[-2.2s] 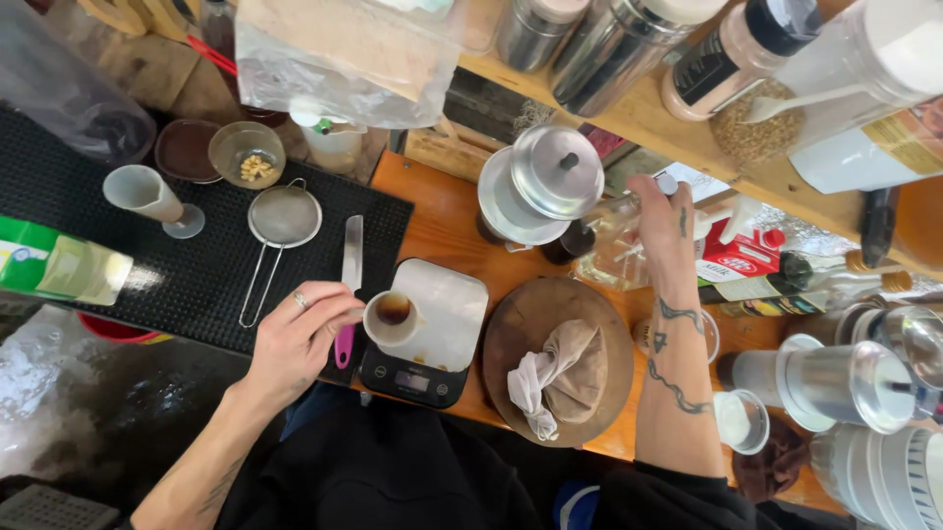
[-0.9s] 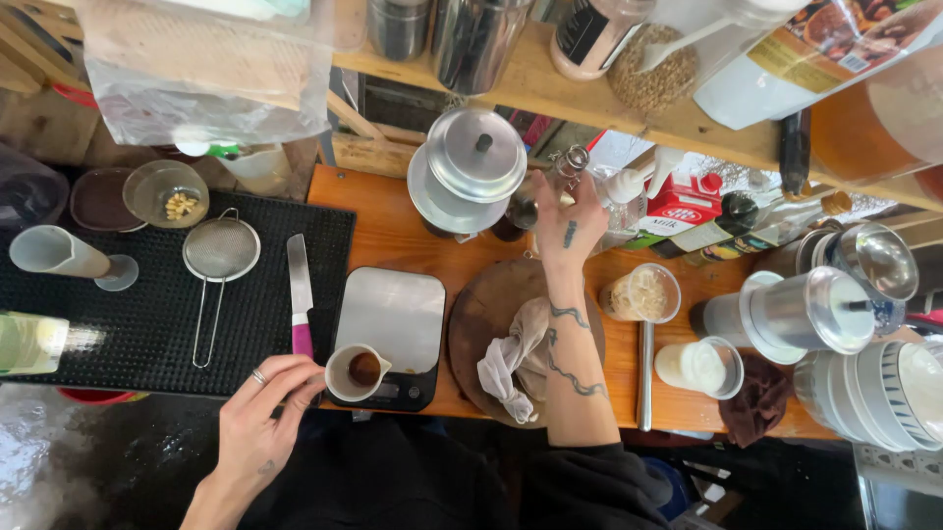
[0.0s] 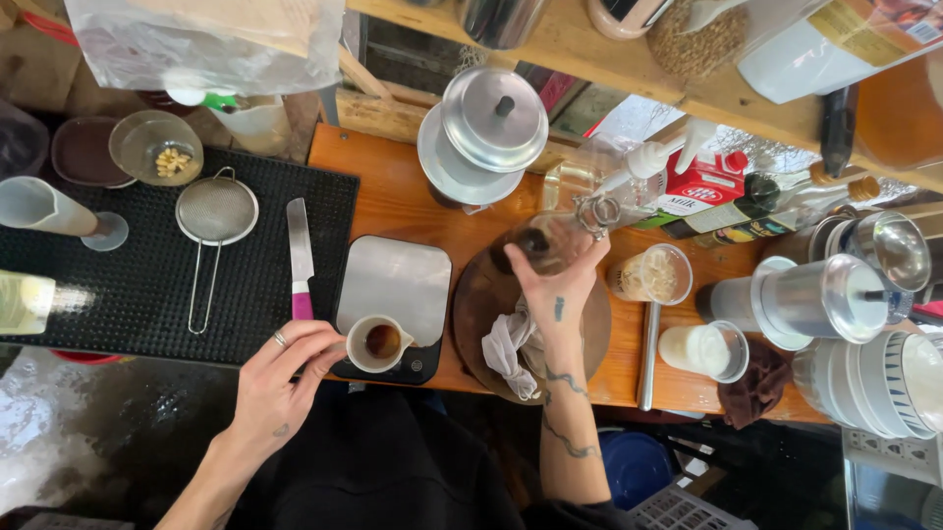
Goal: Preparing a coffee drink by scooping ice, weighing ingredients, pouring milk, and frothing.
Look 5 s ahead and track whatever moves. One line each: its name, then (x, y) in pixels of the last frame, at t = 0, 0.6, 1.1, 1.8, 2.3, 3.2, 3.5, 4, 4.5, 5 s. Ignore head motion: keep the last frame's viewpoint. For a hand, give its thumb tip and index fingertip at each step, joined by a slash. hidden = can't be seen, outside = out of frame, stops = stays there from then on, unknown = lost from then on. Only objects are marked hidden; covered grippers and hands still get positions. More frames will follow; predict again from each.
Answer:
small clear measuring cup with handle: (376, 343) (437, 308) (518, 298) (555, 308) (576, 313) (586, 323) stops
swing-top glass bottle of dark coffee: (560, 236) (638, 276) (743, 265) (823, 271) (858, 280) (881, 269) (888, 268) (888, 265) (881, 277) (883, 276)
left hand: (342, 351)/(345, 341) (386, 305)/(398, 302) (449, 279)/(456, 267) (476, 284)/(487, 266) (500, 289)/(509, 273) (510, 298)/(522, 276) (505, 298)/(522, 273) (509, 295)/(521, 280) stops
right hand: (510, 248)/(577, 231) (591, 293)/(661, 238) (729, 272)/(746, 209) (830, 278)/(839, 197) (862, 285)/(874, 198) (881, 315)/(887, 199) (873, 313)/(872, 208) (872, 304)/(876, 199) (855, 317)/(863, 218) (878, 320)/(874, 218)

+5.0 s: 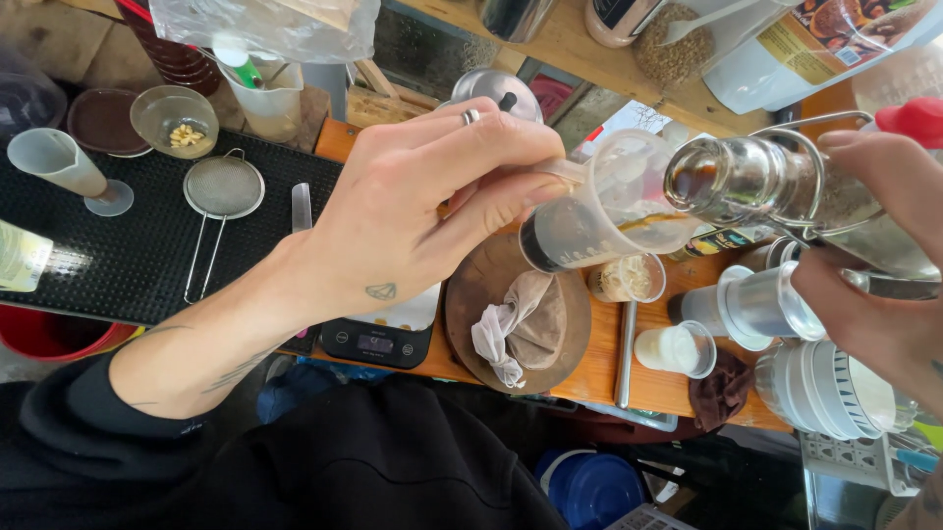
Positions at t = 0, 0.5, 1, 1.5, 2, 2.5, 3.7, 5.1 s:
small clear measuring cup with handle: (607, 202) (601, 198) (551, 135) (394, 202) (295, 273) (307, 269) (299, 270) (196, 319)
swing-top glass bottle of dark coffee: (822, 199) (816, 193) (690, 205) (593, 198) (555, 190) (549, 181) (546, 172) (475, 190)
left hand: (546, 181)/(554, 173) (540, 178)/(546, 169) (473, 126)/(479, 127) (336, 211)/(343, 206) (252, 290)/(266, 283) (264, 283)/(277, 279) (257, 281)/(268, 278) (146, 333)/(164, 330)
right hand: (821, 248)/(814, 164) (788, 242)/(777, 158) (651, 232)/(711, 161) (552, 210)/(624, 177) (516, 191)/(582, 188) (545, 180)/(603, 158) (566, 157)/(616, 142) outside

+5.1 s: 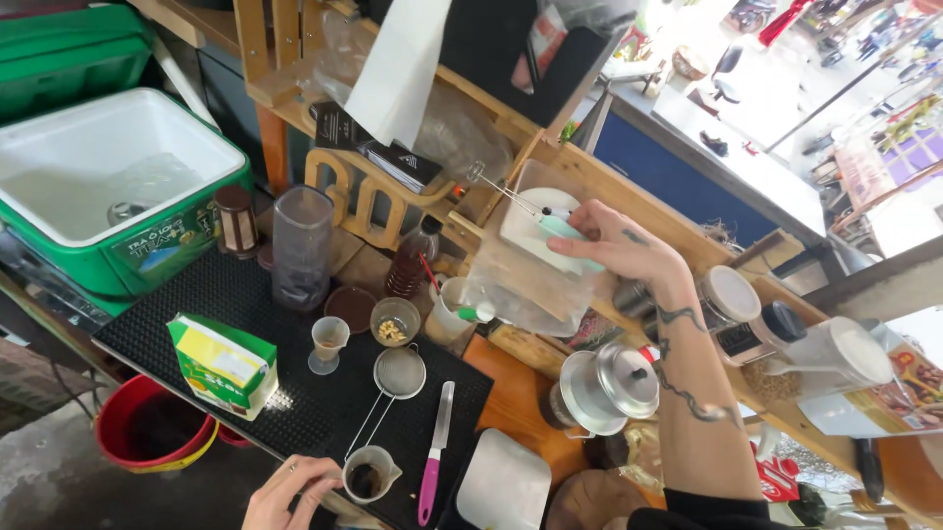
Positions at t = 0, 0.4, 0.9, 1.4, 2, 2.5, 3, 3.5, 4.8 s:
small clear measuring cup with handle: (368, 474) (361, 450) (362, 439) (365, 447) (380, 445) (375, 444) (373, 451) (365, 455) (352, 455)
mint green handheld milk frother: (561, 231) (600, 236) (449, 438) (450, 460) (445, 467) (440, 459) (442, 462) (435, 459) (415, 439)
left hand: (332, 476)/(342, 477) (322, 447)/(332, 449) (329, 443)/(334, 435) (334, 451)/(338, 443) (350, 450)/(353, 444) (343, 445)/(348, 440) (336, 451)/(348, 445) (327, 453)/(339, 450) (310, 451)/(324, 452)
right hand: (554, 242)/(569, 233) (573, 267)/(591, 238) (460, 460)/(461, 439) (461, 481)/(467, 460) (464, 496)/(439, 466) (467, 485)/(438, 470) (468, 484)/(433, 451) (454, 476)/(426, 445) (412, 440)/(407, 427)

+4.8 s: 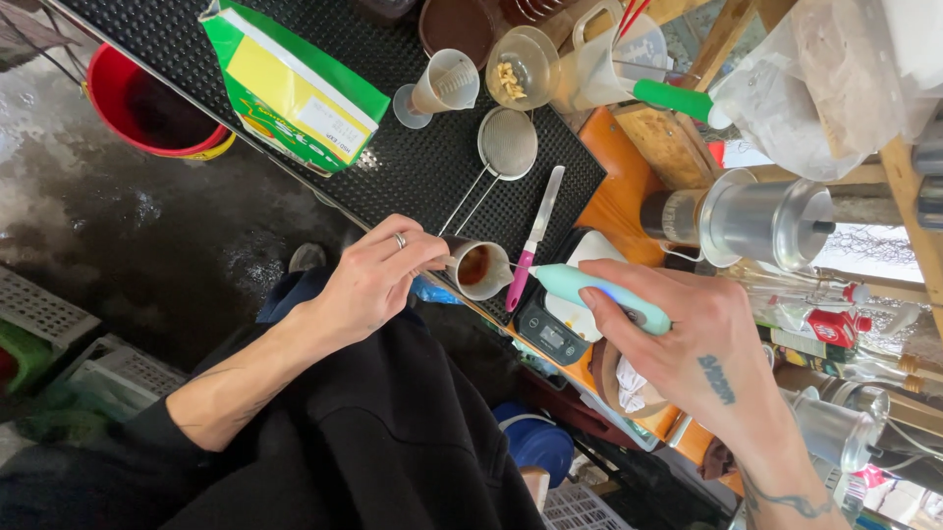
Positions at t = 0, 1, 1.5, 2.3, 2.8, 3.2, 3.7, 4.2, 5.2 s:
left hand: (426, 252)/(443, 256) (420, 245)/(446, 249) (415, 244)/(444, 248) (410, 241)/(438, 248) (413, 240)/(439, 241) (396, 242)/(436, 245) (410, 237)/(437, 244) (411, 235)/(438, 241) (419, 236)/(435, 244)
right hand: (592, 296)/(583, 274) (582, 288)/(580, 269) (576, 285)/(574, 267) (587, 290)/(583, 269) (581, 296)/(577, 274) (583, 296)/(579, 275) (583, 297)/(582, 276) (583, 293)/(582, 274) (576, 292)/(575, 273)

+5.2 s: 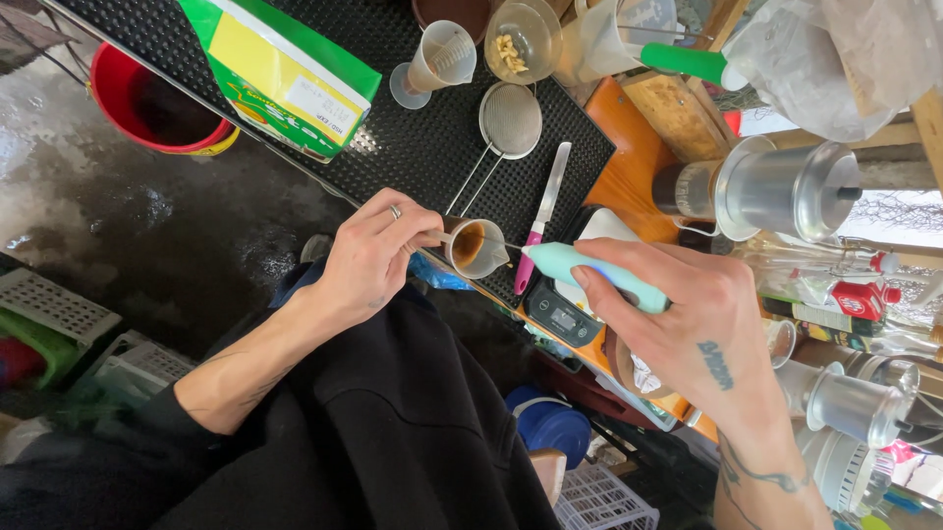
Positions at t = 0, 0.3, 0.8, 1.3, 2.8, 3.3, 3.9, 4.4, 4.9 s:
left hand: (422, 223)/(438, 230) (412, 223)/(435, 234) (395, 230)/(438, 234) (399, 230)/(439, 235) (406, 228)/(436, 233) (397, 231)/(435, 237) (392, 234)/(436, 236) (392, 232)/(436, 234) (409, 224)/(436, 232)

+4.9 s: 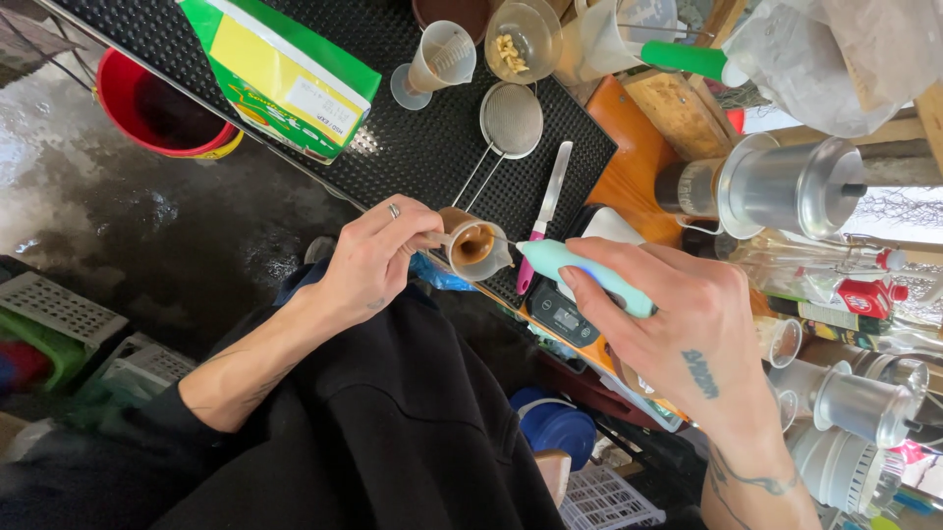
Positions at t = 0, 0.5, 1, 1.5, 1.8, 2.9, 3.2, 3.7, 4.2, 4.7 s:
mint green handheld milk frother: (585, 274) (586, 274) (605, 282) (603, 284) (589, 281) (576, 277) (572, 278) (571, 283) (574, 291) (579, 285)
left hand: (411, 224)/(437, 232) (414, 223)/(437, 231) (412, 220)/(433, 230) (425, 219)/(435, 226) stops
right hand: (573, 270)/(572, 251) (574, 269)/(574, 255) (593, 275)/(593, 258) (592, 278)/(590, 264) (581, 274)/(576, 256) (561, 278)/(560, 256) (558, 276)/(555, 256) (555, 284)/(553, 262) (559, 292)/(558, 269) (566, 284)/(564, 265)

